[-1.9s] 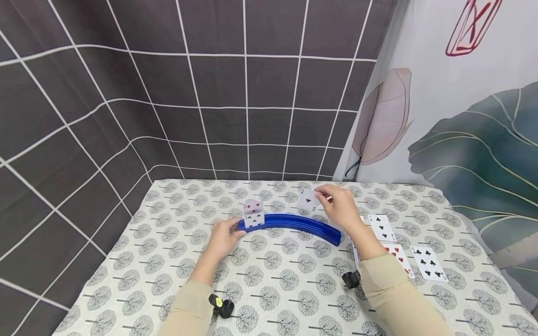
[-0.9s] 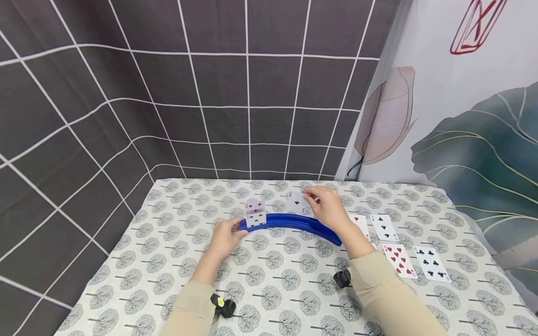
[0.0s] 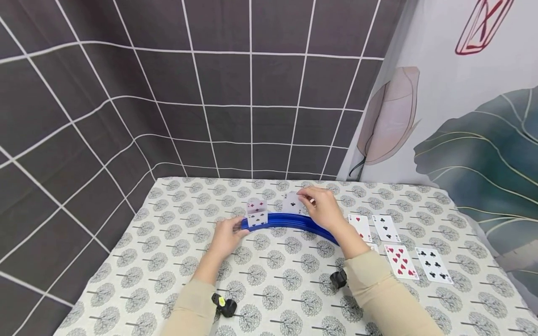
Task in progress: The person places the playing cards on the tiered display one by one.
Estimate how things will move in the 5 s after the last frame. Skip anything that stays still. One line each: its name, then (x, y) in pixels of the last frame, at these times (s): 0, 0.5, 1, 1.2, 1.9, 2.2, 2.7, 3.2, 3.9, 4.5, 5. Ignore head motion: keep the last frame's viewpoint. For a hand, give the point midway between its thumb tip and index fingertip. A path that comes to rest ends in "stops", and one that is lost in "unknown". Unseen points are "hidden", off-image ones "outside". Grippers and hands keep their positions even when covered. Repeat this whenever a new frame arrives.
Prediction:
right hand: (301, 197) (300, 197) (295, 199) (293, 200) (299, 205) (304, 207) (319, 206) (340, 210) (355, 217) (365, 217) (374, 219)

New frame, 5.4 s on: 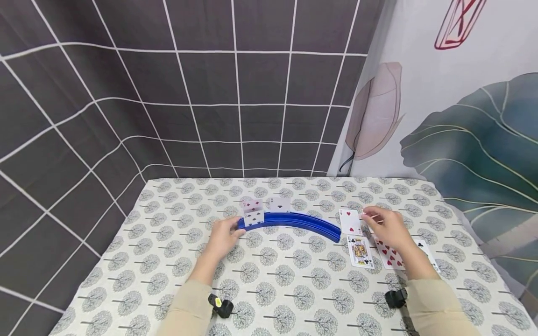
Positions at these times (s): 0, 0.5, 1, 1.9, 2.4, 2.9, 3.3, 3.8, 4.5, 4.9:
seven of clubs playing card: (429, 255) (429, 255) (429, 255) (429, 255) (429, 255) (422, 256) (422, 256) (425, 249) (413, 229) (404, 223)
right hand: (368, 214) (376, 217) (383, 220) (401, 230) (408, 240) (417, 248) (424, 251) (427, 240) (424, 219) (417, 213)

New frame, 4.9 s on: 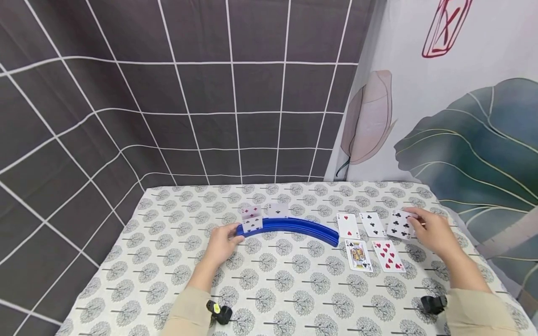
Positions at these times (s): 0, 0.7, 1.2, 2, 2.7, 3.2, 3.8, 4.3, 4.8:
seven of clubs playing card: (399, 224) (379, 219) (371, 216) (358, 211) (349, 209) (340, 208) (329, 209) (321, 210) (315, 214)
right hand: (413, 215) (392, 208) (383, 206) (373, 202) (360, 200) (351, 200) (339, 202) (331, 203) (324, 207)

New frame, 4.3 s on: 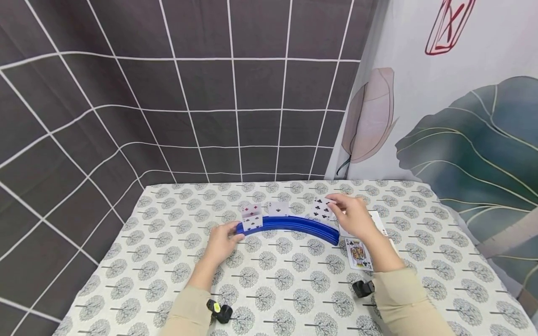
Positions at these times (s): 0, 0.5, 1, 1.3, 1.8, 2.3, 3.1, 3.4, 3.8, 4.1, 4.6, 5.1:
seven of clubs playing card: (322, 209) (315, 213) (308, 215) (304, 216) (297, 219) (290, 219) (283, 218) stops
right hand: (331, 202) (325, 205) (317, 209) (312, 210) (305, 213) (299, 213) (290, 211) (288, 213) (289, 213) (293, 214) (303, 213) (314, 211)

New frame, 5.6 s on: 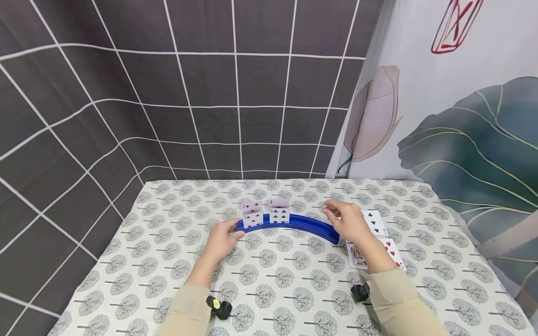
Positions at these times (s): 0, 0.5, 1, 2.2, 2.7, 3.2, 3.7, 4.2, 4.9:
right hand: (329, 208) (345, 206) (359, 205) (373, 214) (377, 213) (378, 216) (380, 216) (380, 218) (385, 211)

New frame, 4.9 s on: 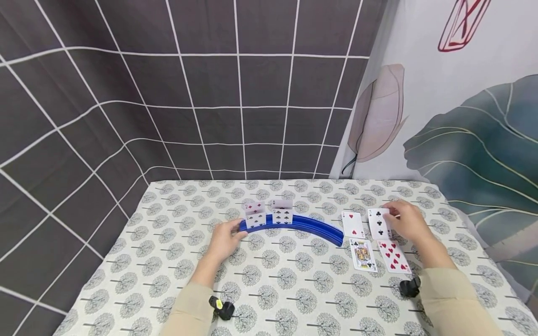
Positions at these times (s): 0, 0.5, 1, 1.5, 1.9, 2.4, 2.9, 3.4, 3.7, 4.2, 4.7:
three of clubs playing card: (379, 223) (377, 219) (374, 214) (365, 209) (359, 209) (351, 209) (344, 209) (337, 209) (333, 209) (326, 207) (319, 206)
right hand: (390, 212) (391, 210) (388, 205) (381, 202) (375, 200) (365, 203) (358, 203) (350, 202) (346, 202) (339, 200) (332, 198)

